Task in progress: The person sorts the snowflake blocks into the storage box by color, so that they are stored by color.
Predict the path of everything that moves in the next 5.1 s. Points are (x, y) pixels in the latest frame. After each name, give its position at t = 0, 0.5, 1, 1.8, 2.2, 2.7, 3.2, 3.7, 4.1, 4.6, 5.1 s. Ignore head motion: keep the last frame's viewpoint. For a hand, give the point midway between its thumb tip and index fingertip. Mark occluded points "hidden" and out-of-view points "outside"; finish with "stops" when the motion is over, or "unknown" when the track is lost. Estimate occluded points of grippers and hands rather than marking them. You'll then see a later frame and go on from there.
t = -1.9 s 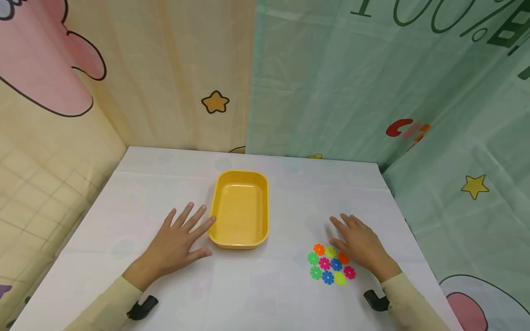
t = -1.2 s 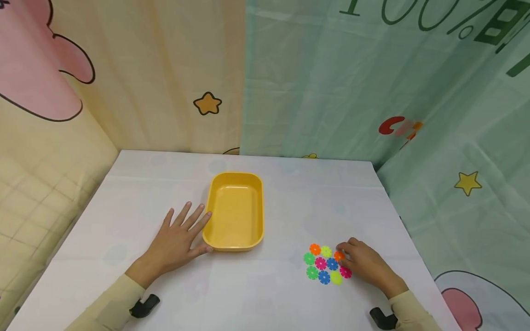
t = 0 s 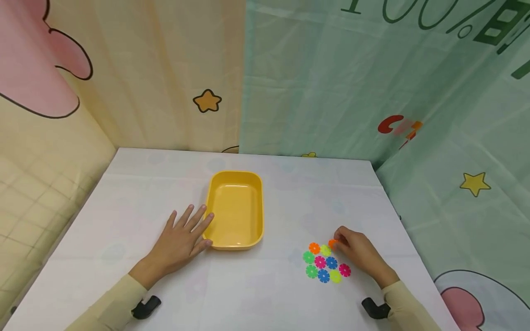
orange snowflake block: (333, 244) (300, 211) (269, 182) (250, 172) (241, 177) (231, 184) (227, 188) (222, 190) stops
right hand: (334, 246) (301, 211) (270, 181) (250, 171) (242, 174) (233, 183) (229, 188) (224, 191) (224, 191) (226, 186) (239, 177)

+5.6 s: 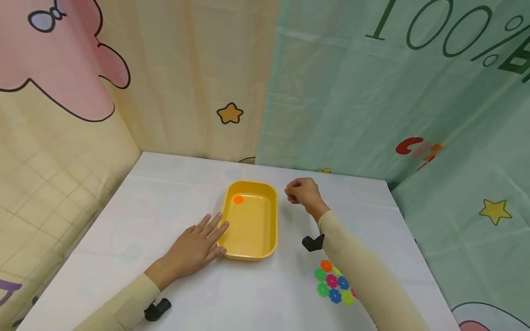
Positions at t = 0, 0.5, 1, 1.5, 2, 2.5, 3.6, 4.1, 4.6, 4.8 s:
orange snowflake block: (326, 266) (326, 266) (326, 266) (326, 266) (326, 266) (326, 266) (327, 263) (327, 264) (329, 250) (328, 241)
right hand: (284, 190) (308, 203) (325, 214) (338, 235) (332, 255) (326, 260) (324, 265) (326, 265) (330, 249) (329, 239)

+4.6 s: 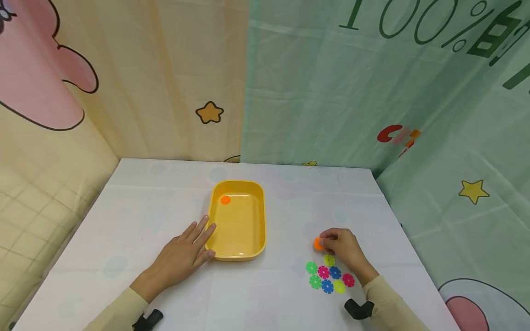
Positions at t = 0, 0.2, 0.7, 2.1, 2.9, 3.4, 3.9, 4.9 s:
orange snowflake block: (319, 244) (317, 234) (310, 220) (288, 187) (274, 179) (261, 186) (248, 190) (239, 195)
right hand: (319, 242) (318, 233) (313, 218) (289, 187) (275, 178) (261, 185) (248, 190) (241, 195)

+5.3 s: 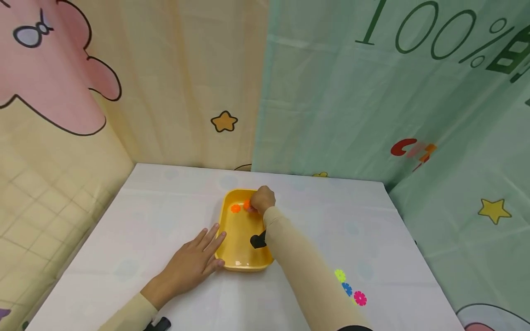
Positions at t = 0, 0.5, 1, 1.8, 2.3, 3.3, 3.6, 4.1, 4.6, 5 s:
right hand: (251, 201) (250, 204) (251, 202) (257, 196) (277, 199) (311, 210) (318, 214) (328, 225) (336, 242) (343, 258)

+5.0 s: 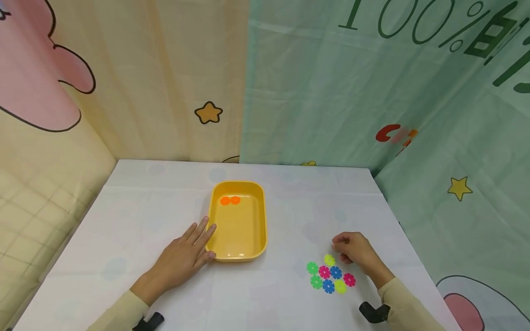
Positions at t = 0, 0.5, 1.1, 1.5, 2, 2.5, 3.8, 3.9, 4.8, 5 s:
yellow snowflake block: (330, 260) (330, 260) (330, 260) (328, 260) (328, 259) (328, 259) (330, 246) (331, 243) (330, 216) (326, 213)
right hand: (332, 247) (333, 256) (330, 260) (328, 261) (328, 262) (328, 263) (332, 247) (333, 245) (332, 214) (329, 212)

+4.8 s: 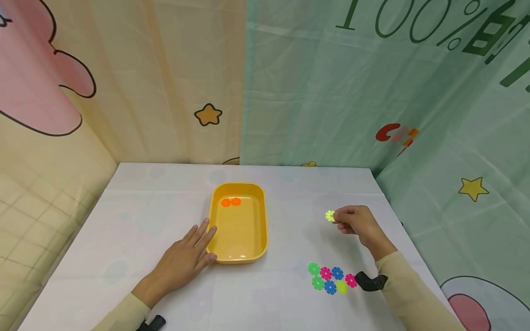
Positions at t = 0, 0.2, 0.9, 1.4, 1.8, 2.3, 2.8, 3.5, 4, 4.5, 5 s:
yellow snowflake block: (330, 216) (327, 213) (309, 195) (287, 187) (271, 186) (247, 190) (238, 196) (232, 203) (228, 212) (224, 211) (224, 212)
right hand: (333, 214) (330, 212) (312, 194) (289, 187) (272, 186) (248, 191) (239, 195) (232, 204) (230, 214) stops

